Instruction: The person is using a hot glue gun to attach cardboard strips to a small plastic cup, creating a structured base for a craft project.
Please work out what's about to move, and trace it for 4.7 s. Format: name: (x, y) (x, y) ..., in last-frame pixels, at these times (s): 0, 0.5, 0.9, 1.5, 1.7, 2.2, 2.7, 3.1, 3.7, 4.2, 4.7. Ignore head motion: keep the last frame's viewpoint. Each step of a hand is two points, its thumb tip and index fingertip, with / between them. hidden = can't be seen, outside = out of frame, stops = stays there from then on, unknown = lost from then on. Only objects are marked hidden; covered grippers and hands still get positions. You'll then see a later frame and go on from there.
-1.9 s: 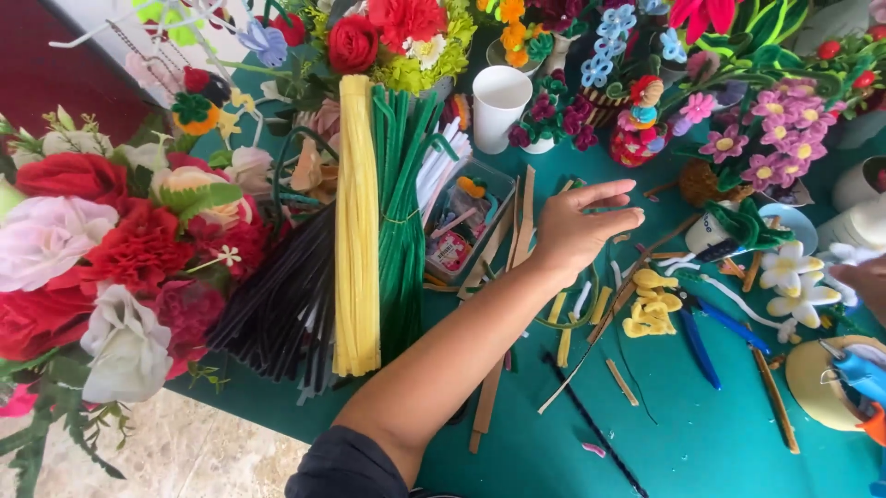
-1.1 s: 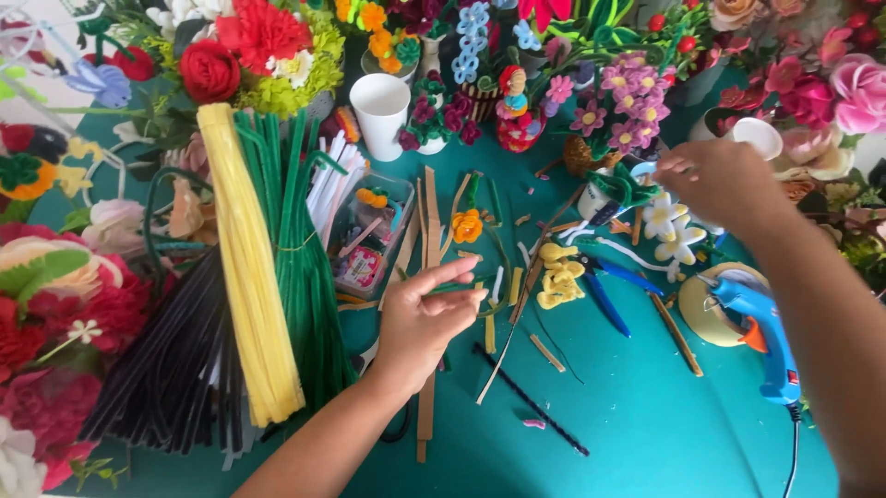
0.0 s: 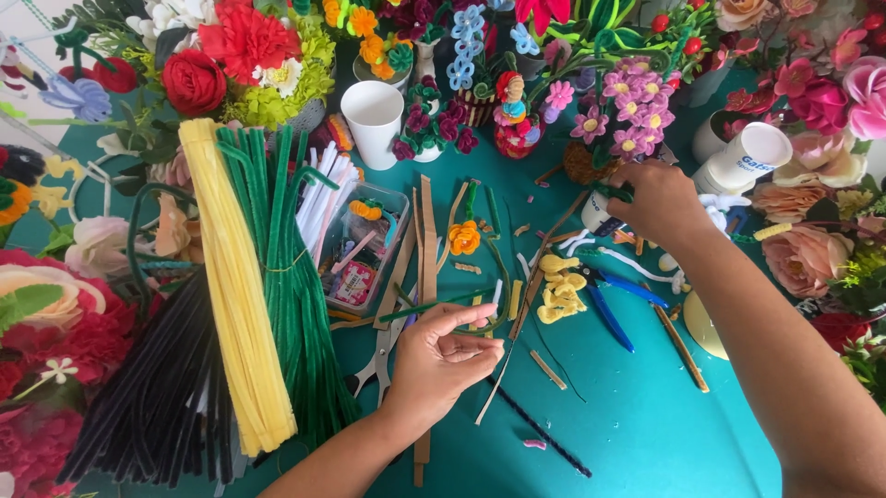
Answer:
short white cup with blue print: (599, 213) (599, 213) (599, 213) (612, 206) (611, 204) (597, 195) (454, 302) (451, 291) (447, 297) (448, 302) (455, 303)
green pipe cleaner leaves: (613, 191) (625, 183) (526, 203) (527, 214) stops
short dark navy pipe cleaner: (608, 227) (608, 227) (609, 227) (611, 227) (609, 225) (562, 258) (481, 314) (481, 303) (481, 304) (481, 304) (489, 306)
left hand: (501, 357)/(494, 308) (502, 360)/(497, 308) (496, 357)/(496, 307) (499, 357)/(495, 306) (496, 356)/(498, 308) (494, 343)/(491, 301) (445, 302)/(449, 256) (459, 303)/(446, 255) (460, 313)/(434, 263) (465, 314)/(433, 271) (476, 326)/(444, 277)
right hand: (606, 204)/(612, 184) (615, 198)/(626, 175) (535, 213)/(533, 204) (620, 234)/(619, 213) (619, 231)/(617, 210) (605, 233)/(602, 221) (498, 329)/(477, 324) (496, 324)/(487, 301) (488, 322)/(490, 302) (488, 325)/(495, 302) (492, 318)/(494, 295)

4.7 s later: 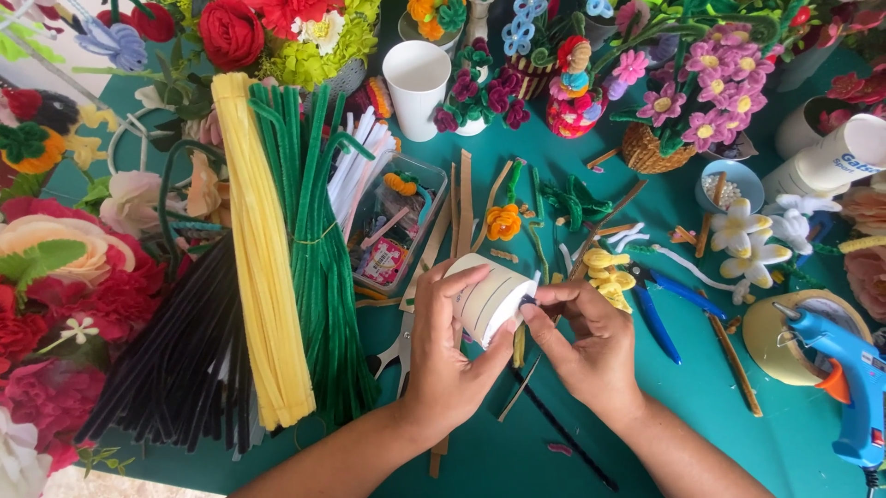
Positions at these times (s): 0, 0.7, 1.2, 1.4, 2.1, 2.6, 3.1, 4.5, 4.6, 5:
short white cup with blue print: (490, 297) (501, 309) (497, 309) (501, 313) (500, 309) (497, 309) (449, 272) (503, 308) (505, 308) (466, 279)
short dark navy pipe cleaner: (526, 303) (524, 311) hidden hidden hidden (517, 315) (498, 304) (518, 321) (519, 322) (513, 298)
left hand: (513, 326)/(482, 270) (506, 333)/(507, 262) (507, 327)/(520, 312) (510, 327)/(521, 320) (504, 320)/(518, 313) (495, 331)/(496, 302) (478, 301)/(445, 246) (508, 323)/(527, 305) (505, 323)/(518, 303) (500, 316)/(461, 267)
right hand: (529, 317)/(533, 292) (536, 324)/(535, 303) (524, 337)/(521, 299) (519, 345)/(515, 312) (519, 336)/(516, 314) (523, 325)/(526, 327) (536, 305)/(531, 298) (517, 329)/(522, 312) (525, 320)/(528, 315) (543, 295)/(533, 307)

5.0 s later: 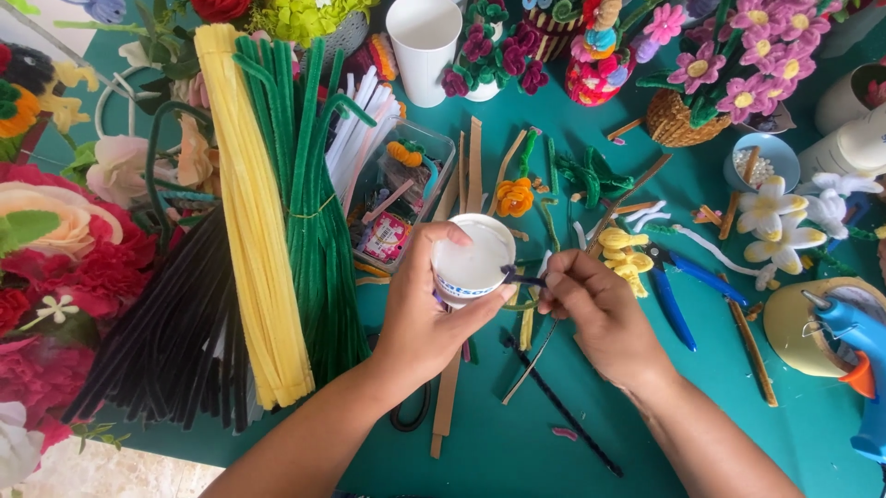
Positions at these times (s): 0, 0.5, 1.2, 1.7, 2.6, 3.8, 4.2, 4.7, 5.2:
short white cup with blue print: (472, 259) (508, 283) (502, 281) (455, 255) (399, 237) (301, 270) (281, 282) (362, 249) (325, 258)
short dark navy pipe cleaner: (522, 278) (527, 295) hidden hidden hidden hidden hidden hidden hidden
long wide cardboard strip: (448, 385) (448, 385) (448, 385) (448, 385) (446, 323) (627, 177) (436, 238) (428, 217) (416, 290)
left hand: (508, 300)/(467, 246) (512, 310)/(521, 279) (507, 308)/(499, 292) (476, 259)/(442, 236) (373, 231)/(371, 205) (257, 283)/(271, 230) (232, 301)/(256, 242) (335, 244)/(349, 198) (290, 263)/(304, 212)
right hand: (554, 276)/(543, 288) (531, 311)/(532, 287) (548, 289)/(537, 302) (553, 269)/(540, 266) (464, 231)/(474, 213) (769, 19)/outside (503, 230)/(492, 202) (440, 258)/(437, 258) (476, 201)/(465, 199)

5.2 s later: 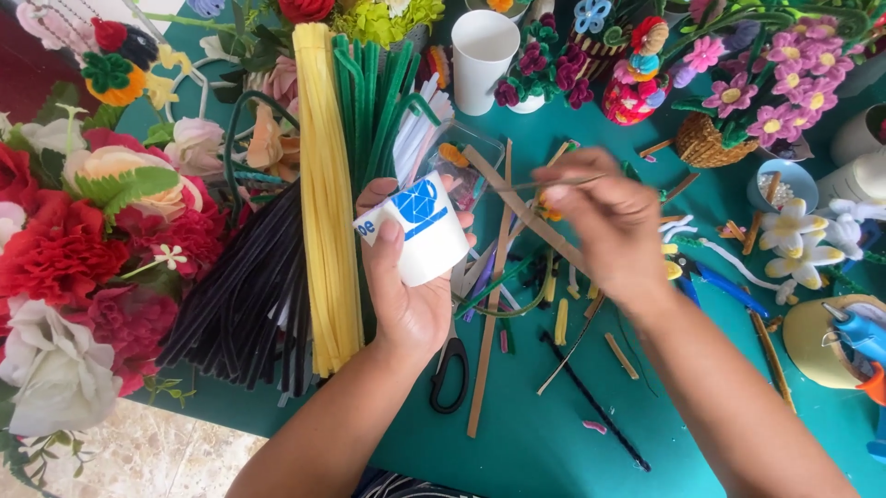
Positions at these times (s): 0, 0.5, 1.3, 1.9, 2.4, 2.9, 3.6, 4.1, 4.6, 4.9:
short white cup with blue print: (417, 230) (521, 264) (558, 292) (592, 278) (583, 272) (606, 349) (569, 271) (573, 266) (576, 262) (569, 249)
long wide cardboard strip: (561, 245) (561, 245) (561, 245) (561, 245) (561, 245) (610, 217) (588, 221) stops
shorter wide cardboard strip: (554, 184) (593, 267) (568, 300) (601, 288) (602, 275) (608, 264) (608, 272) (628, 304) stops
long thin cardboard strip: (592, 307) (592, 307) (592, 307) (592, 307) (592, 307) (640, 230) (608, 217) stops
blue hot glue gun: (865, 339) (865, 339) (865, 339) (865, 339) (865, 339) (865, 339) (865, 339) (865, 339) outside outside
left hand: (395, 229)/(395, 190) (520, 260)/(514, 222) (560, 286)/(562, 249) (588, 265)/(584, 241) (587, 271)/(573, 236) (617, 380)/(625, 339) (588, 277)/(568, 237) (585, 277)/(569, 229) (586, 273)/(561, 220) (574, 262)/(560, 202)
right hand: (548, 191)/(539, 188) (635, 300)/(628, 262) (594, 326)/(586, 294) (621, 298)/(624, 256) (628, 305)/(632, 260) (638, 278)/(624, 281) (629, 290)/(610, 267) (724, 304)/(733, 258) outside outside

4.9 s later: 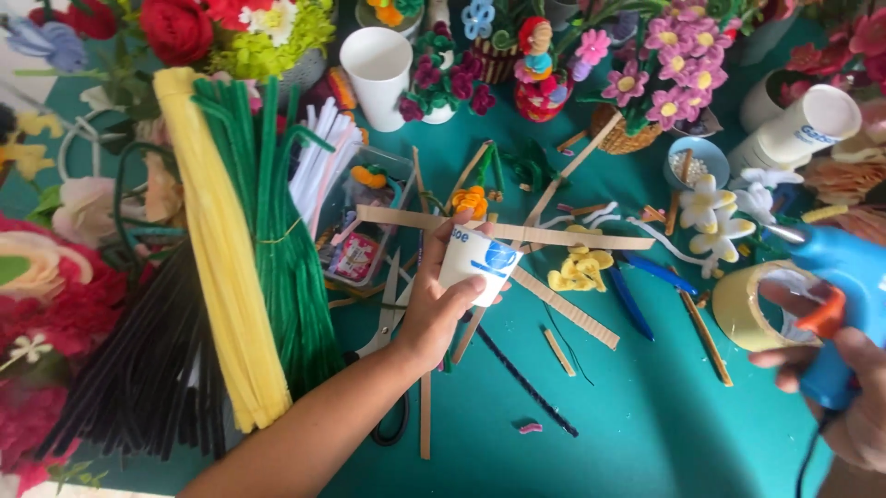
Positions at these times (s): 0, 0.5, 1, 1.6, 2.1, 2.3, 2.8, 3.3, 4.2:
blue hot glue gun: (851, 277) (613, 299) (615, 291) (605, 318) stops
left hand: (480, 280)/(466, 217) (483, 285)/(463, 217) (501, 296)/(479, 226) (504, 299)/(481, 230) (504, 299)/(480, 230) (503, 298)/(480, 229) (502, 299)/(481, 229) (498, 296)/(474, 226) (496, 296)/(471, 224)
right hand: (842, 324)/(804, 282) (609, 332)/(595, 280) (617, 315)/(577, 329) (597, 350)/(581, 339) (593, 354)/(584, 355) (592, 354)/(585, 355) (596, 358)/(588, 351) stops

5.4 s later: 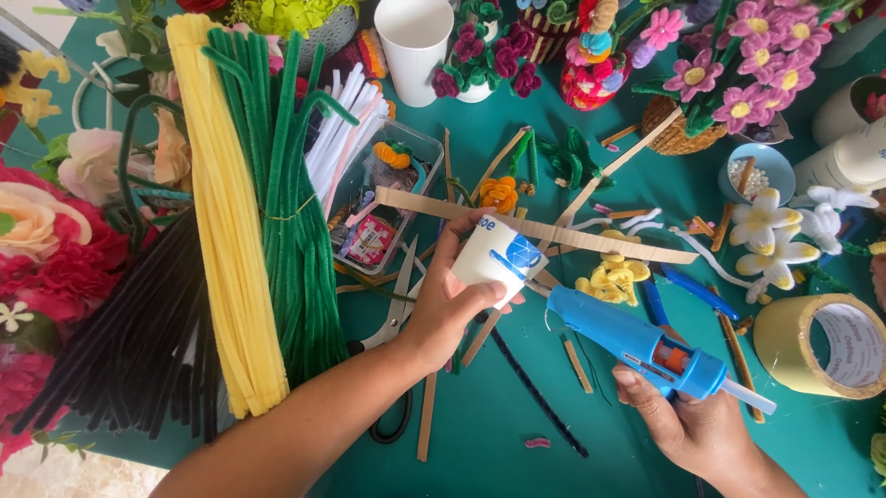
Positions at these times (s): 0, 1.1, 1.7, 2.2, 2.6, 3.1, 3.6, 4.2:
blue hot glue gun: (638, 342) (640, 345) (640, 344) (646, 352) (640, 351) (643, 351) (641, 347) (836, 336)
left hand: (502, 289)/(489, 216) (523, 314)/(508, 224) (512, 306)/(495, 219) (499, 295)/(492, 221) (497, 293)/(492, 223) (495, 293)/(492, 222) (488, 285)/(490, 219) (491, 292)/(498, 220)
right hand: (627, 382)/(618, 373) (624, 385)/(615, 376) (623, 381)/(615, 378) (625, 390)/(615, 352) (622, 388)/(608, 363) (623, 389)/(613, 384) (625, 383)/(618, 380) (870, 364)/(772, 387)

